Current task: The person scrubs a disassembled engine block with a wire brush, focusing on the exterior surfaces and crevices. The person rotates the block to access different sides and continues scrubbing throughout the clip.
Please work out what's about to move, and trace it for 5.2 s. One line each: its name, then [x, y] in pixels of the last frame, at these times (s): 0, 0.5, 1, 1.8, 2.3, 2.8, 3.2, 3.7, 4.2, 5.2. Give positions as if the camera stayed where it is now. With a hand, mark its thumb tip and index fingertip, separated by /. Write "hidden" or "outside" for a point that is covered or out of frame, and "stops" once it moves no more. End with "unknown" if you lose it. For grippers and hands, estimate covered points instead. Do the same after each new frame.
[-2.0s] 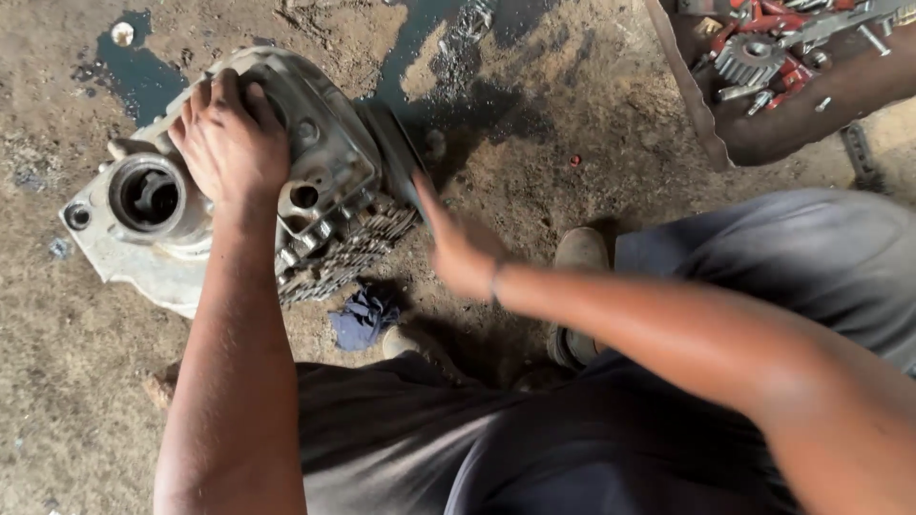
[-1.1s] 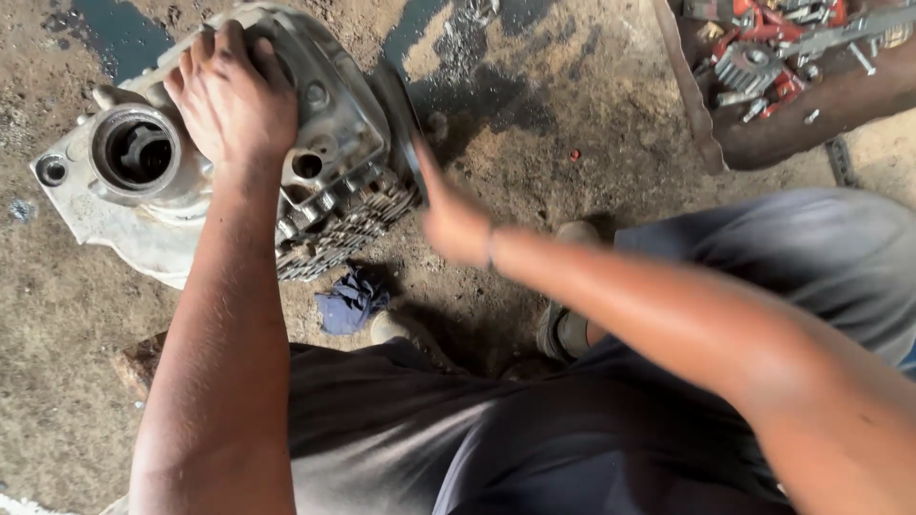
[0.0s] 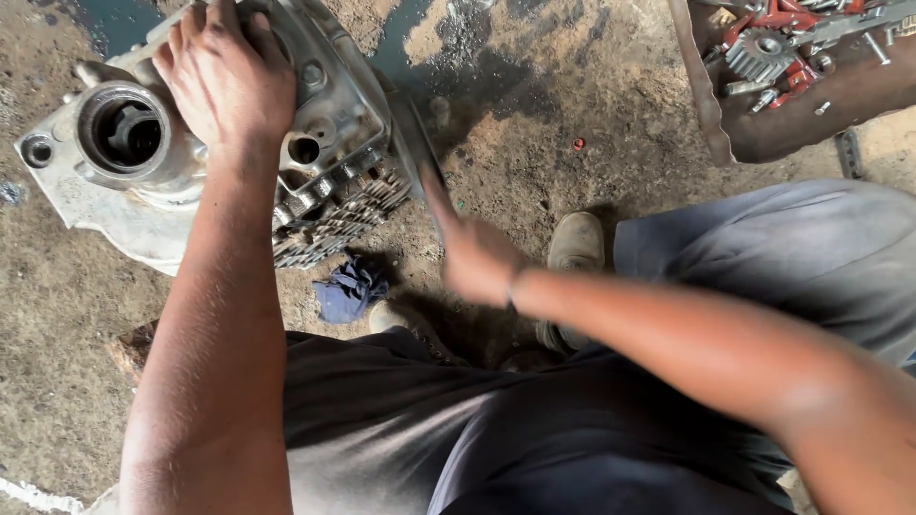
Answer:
wire brush: [421, 164] [413, 145] [399, 107] [404, 81] [420, 171] [424, 168] [422, 143] [425, 158] [426, 166] [440, 146]
left hand: [246, 22]/outside [247, 25]/[224, 1] [239, 20]/[220, 4] [225, 12]/[218, 3] [241, 15]/outside [246, 23]/outside [252, 23]/[226, 3] [262, 26]/[228, 10] [255, 22]/[224, 5] [265, 15]/outside
right hand: [459, 259]/[436, 162] [458, 244]/[428, 143] [438, 208]/[415, 103] [432, 161]/[432, 92] [440, 259]/[444, 196] [446, 254]/[448, 180] [440, 235]/[438, 160] [451, 248]/[451, 174] [457, 257]/[455, 175] [442, 223]/[449, 170]

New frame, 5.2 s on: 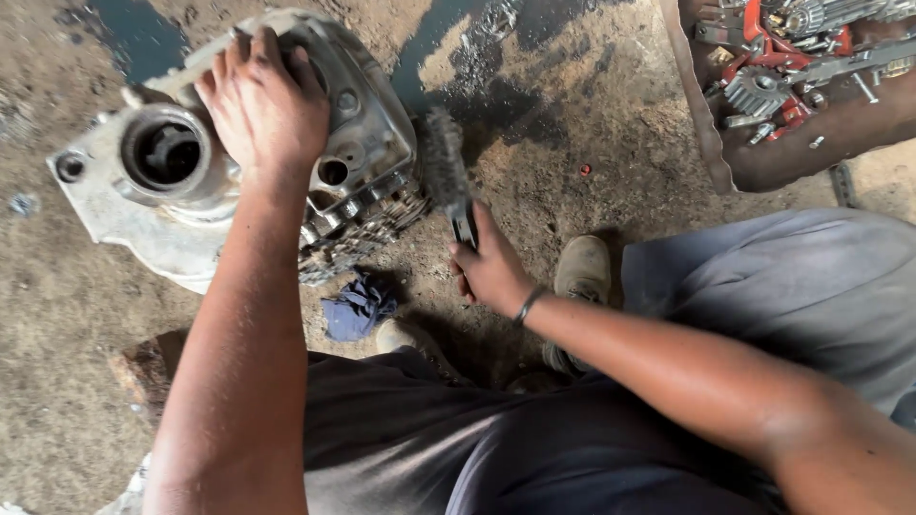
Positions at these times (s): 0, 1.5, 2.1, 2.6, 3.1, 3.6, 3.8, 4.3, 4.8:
wire brush: [451, 176] [414, 120] [437, 181] [437, 186] [436, 170] [420, 129] [437, 179] [447, 212] [435, 170]
right hand: [450, 247]/[458, 199] [430, 183]/[425, 141] [462, 257]/[470, 203] [470, 265]/[470, 204] [478, 242]/[471, 185] [462, 212]/[458, 158] [478, 270]/[479, 211] [483, 294]/[481, 229] [464, 256]/[468, 192]

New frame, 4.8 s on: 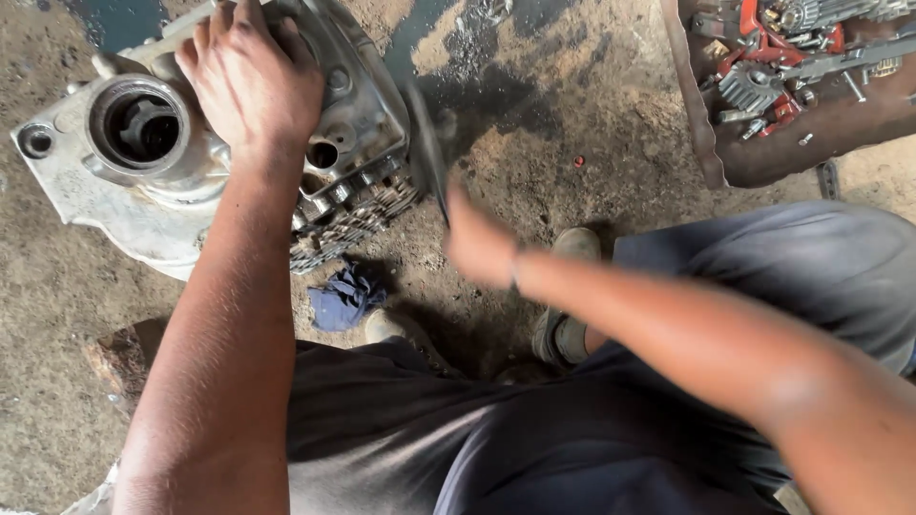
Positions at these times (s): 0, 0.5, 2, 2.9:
grey metal engine block: [229, 133] [229, 129] [240, 126] [236, 195]
wire brush: [428, 150] [408, 84] [530, 125] [413, 80]
left hand: [274, 29]/outside [280, 28]/[253, 0] [357, 101]/outside [148, 251]/outside
right hand: [456, 241]/[462, 174] [433, 181]/[443, 129] [512, 172]/[519, 164] [406, 119]/[399, 112]

